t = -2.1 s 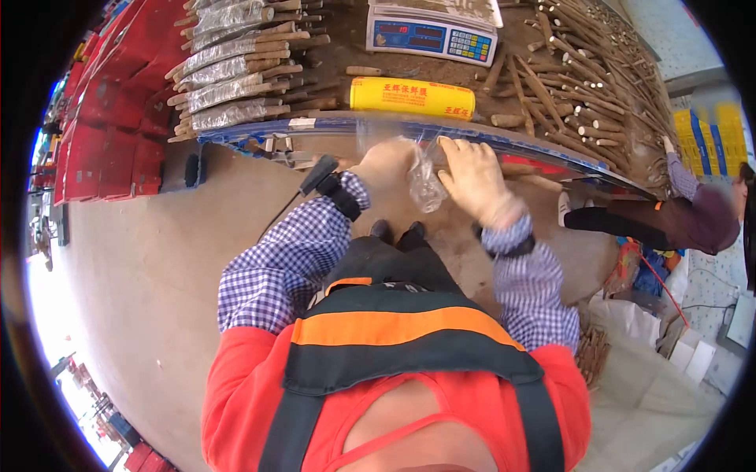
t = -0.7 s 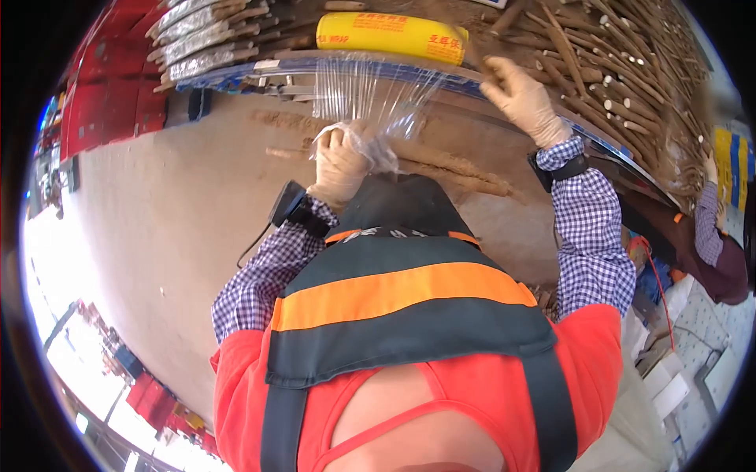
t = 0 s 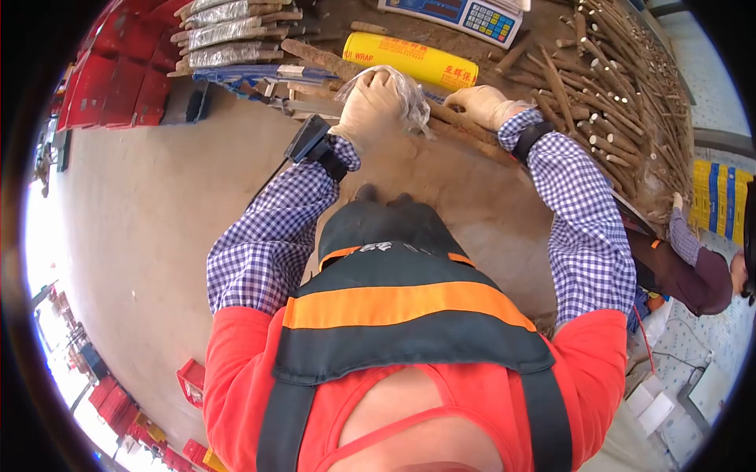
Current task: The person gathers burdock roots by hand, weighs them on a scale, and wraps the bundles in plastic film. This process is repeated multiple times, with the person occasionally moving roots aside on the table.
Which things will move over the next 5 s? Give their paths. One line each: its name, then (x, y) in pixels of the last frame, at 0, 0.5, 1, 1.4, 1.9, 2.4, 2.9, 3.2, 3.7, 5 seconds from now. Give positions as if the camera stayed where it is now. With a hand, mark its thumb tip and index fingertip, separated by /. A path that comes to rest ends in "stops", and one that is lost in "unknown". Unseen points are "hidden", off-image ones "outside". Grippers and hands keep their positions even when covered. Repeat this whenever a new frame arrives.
bundle of long burdock roots: (402, 104) (415, 60) outside outside outside outside outside outside outside outside
crumpled piece of clear plastic film: (396, 92) (412, 59) outside outside outside outside outside outside (396, 23) (416, 49)
left hand: (393, 106)/(396, 83) (406, 65)/(434, 42) outside outside outside outside outside outside (381, 26)/(388, 17) (407, 66)/(408, 52)
right hand: (456, 111)/(444, 104) (438, 74)/(439, 70) outside outside outside outside outside outside outside outside

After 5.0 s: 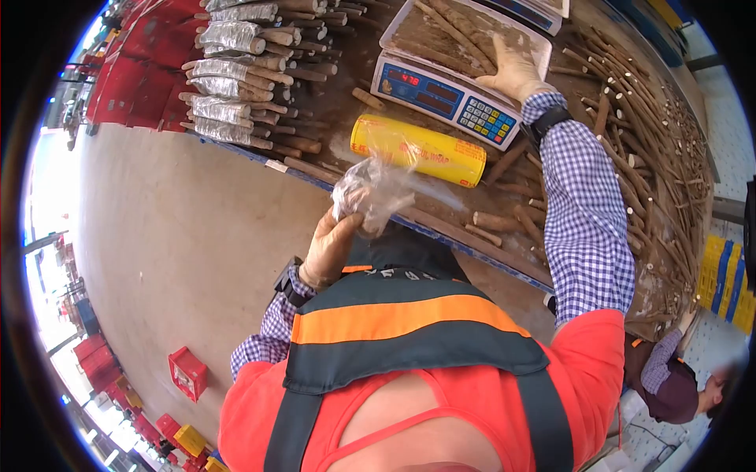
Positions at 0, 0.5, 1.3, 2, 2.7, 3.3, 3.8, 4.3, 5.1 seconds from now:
bundle of long burdock roots: (476, 50) (468, 54) (357, 226) (362, 174) (343, 123) (456, 46) (620, 112) (629, 120) (642, 174)
crumpled piece of clear plastic film: (372, 192) (348, 227) (293, 257) hidden hidden hidden hidden hidden hidden
left hand: (357, 218)/(365, 193) (334, 262)/(348, 228) (268, 265)/(273, 238) (310, 146)/(323, 122) (300, 91)/(310, 77) (471, 33)/(482, 33) (574, 179)/(575, 181) (587, 232)/(596, 231) (429, 49)/(415, 16)
right hand: (480, 77)/(499, 36) (475, 85)/(496, 60) (385, 263)/(383, 221) (409, 102)/(403, 76) (413, 8)/(420, 7) (466, 96)/(478, 69) (609, 85)/(619, 89) (636, 93)/(650, 99) (610, 228)/(627, 233)

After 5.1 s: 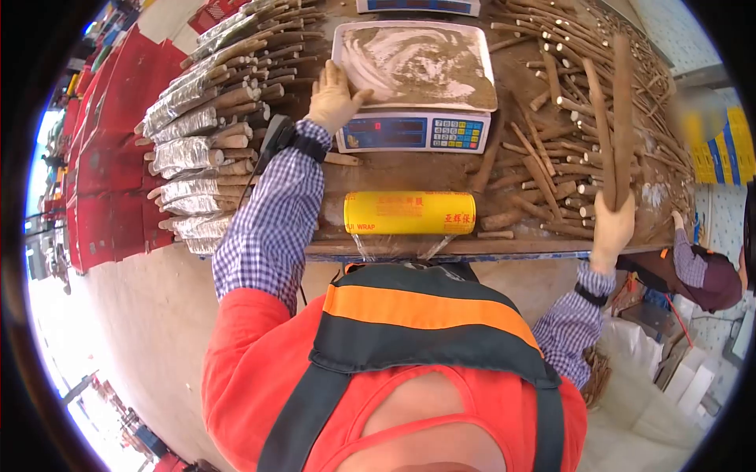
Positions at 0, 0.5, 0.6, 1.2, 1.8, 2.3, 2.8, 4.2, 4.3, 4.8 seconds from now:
bundle of long burdock roots: (614, 130) (624, 133) (624, 139) (613, 123) (615, 147) (616, 152) (609, 130) (486, 63) (491, 68) (414, 48)
left hand: (375, 90)/(346, 61) (440, 42)/(417, 23) (425, 33)/(393, 15) (420, 80)/(396, 75) (477, 65)/(455, 64) (384, 73)/(360, 72) (539, 104)/(516, 89) (463, 134)/(444, 145) (462, 133)/(444, 146) (459, 174)/(446, 174)
right hand: (603, 188)/(619, 183) (595, 191)/(611, 187) (599, 193)/(614, 188) (596, 174)/(607, 168) (605, 196)/(616, 186) (606, 204)/(616, 195) (602, 189)/(615, 178) (528, 101)/(536, 81) (532, 108)/(540, 88) (452, 72)/(452, 46)

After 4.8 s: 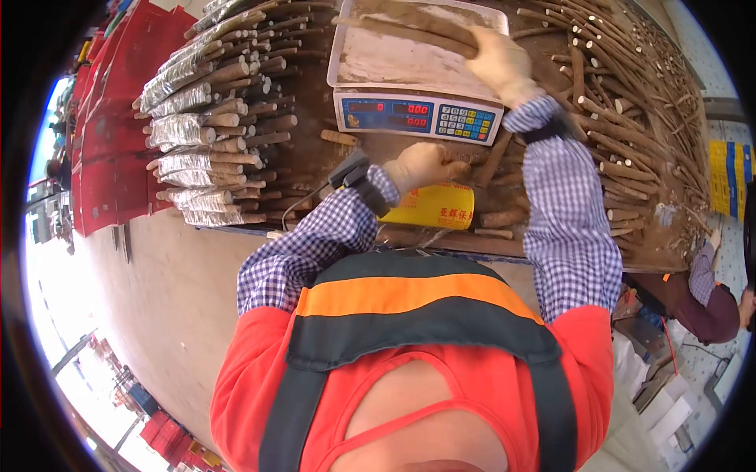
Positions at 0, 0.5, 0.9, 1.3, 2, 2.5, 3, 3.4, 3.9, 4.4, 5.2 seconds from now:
bundle of long burdock roots: (423, 28) (429, 53) (439, 64) (460, 74) (426, 52) (420, 56) (412, 44) (397, 52) (471, 187) (381, 310) (398, 309)
short thick burdock root: (494, 159) (494, 159) (494, 159) (507, 137) (414, 70) (414, 72) (412, 52) (405, 64) (459, 196) hidden hidden
thin burdock root: hidden hidden hidden hidden (402, 155) (471, 153) (456, 158) stops
left hand: (461, 168)/(448, 165) (400, 103)/(395, 95) (419, 77)/(422, 61) (416, 71)/(420, 58) (456, 206)/(463, 198) (463, 154)/(472, 126) (394, 73)/(407, 30) (369, 184)/(353, 160) (395, 233)/(372, 226) (398, 320)/(399, 299) (380, 319)/(388, 299)
right hand: (465, 57)/(468, 29) (516, 100)/(535, 71) (557, 213)/(562, 202) (480, 166)/(505, 154) (459, 97)/(451, 66) (509, 189)/(508, 171) (431, 77)/(440, 36) (433, 78)/(436, 53) (494, 188)/(502, 156) (407, 299)/(406, 280) (402, 298)/(403, 284)

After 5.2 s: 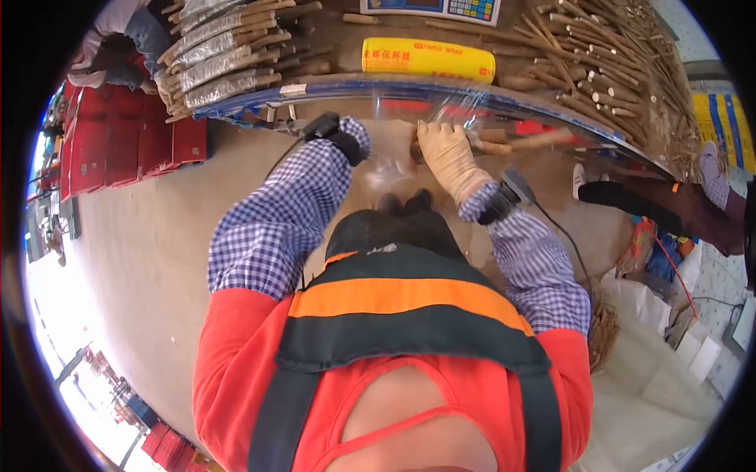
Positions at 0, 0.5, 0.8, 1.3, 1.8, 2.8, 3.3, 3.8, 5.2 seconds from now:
bundle of long burdock roots: (431, 142) (432, 140) (439, 134) (440, 129) (437, 113) outside outside hidden hidden
left hand: (407, 171)/(415, 148) (416, 153)/(431, 127) (422, 145)/(428, 124) (414, 143)/(418, 127) (418, 128)/(428, 108) outside outside (531, 54)/(553, 25) outside
right hand: (429, 152)/(430, 134) (440, 160)/(446, 139) (451, 153)/(452, 135) (455, 138)/(454, 120) (436, 120)/(434, 111) outside (549, 101)/(559, 96) (627, 60)/(645, 95) unknown

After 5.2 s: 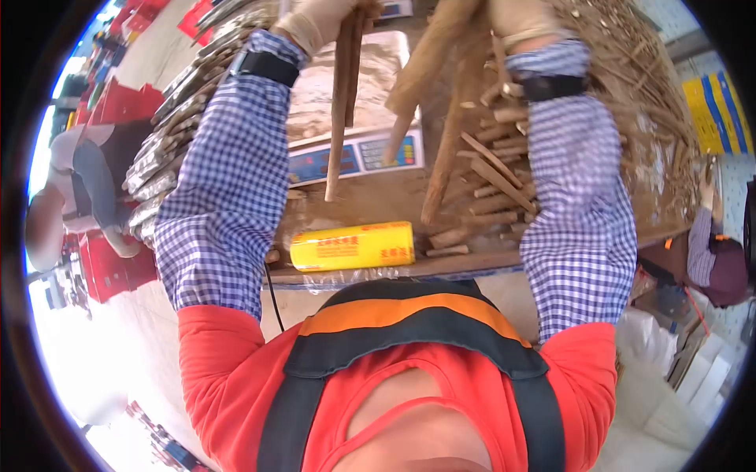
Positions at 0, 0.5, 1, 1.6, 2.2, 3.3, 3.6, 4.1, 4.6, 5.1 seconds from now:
bundle of several burdock roots: (402, 77) (349, 99) (344, 103) (342, 91) (356, 99) (399, 168) (352, 256) (394, 276) (390, 287) (397, 289)
left hand: outside/(379, 1) (327, 44)/(320, 41) unknown
right hand: outside (337, 32)/(362, 17) unknown

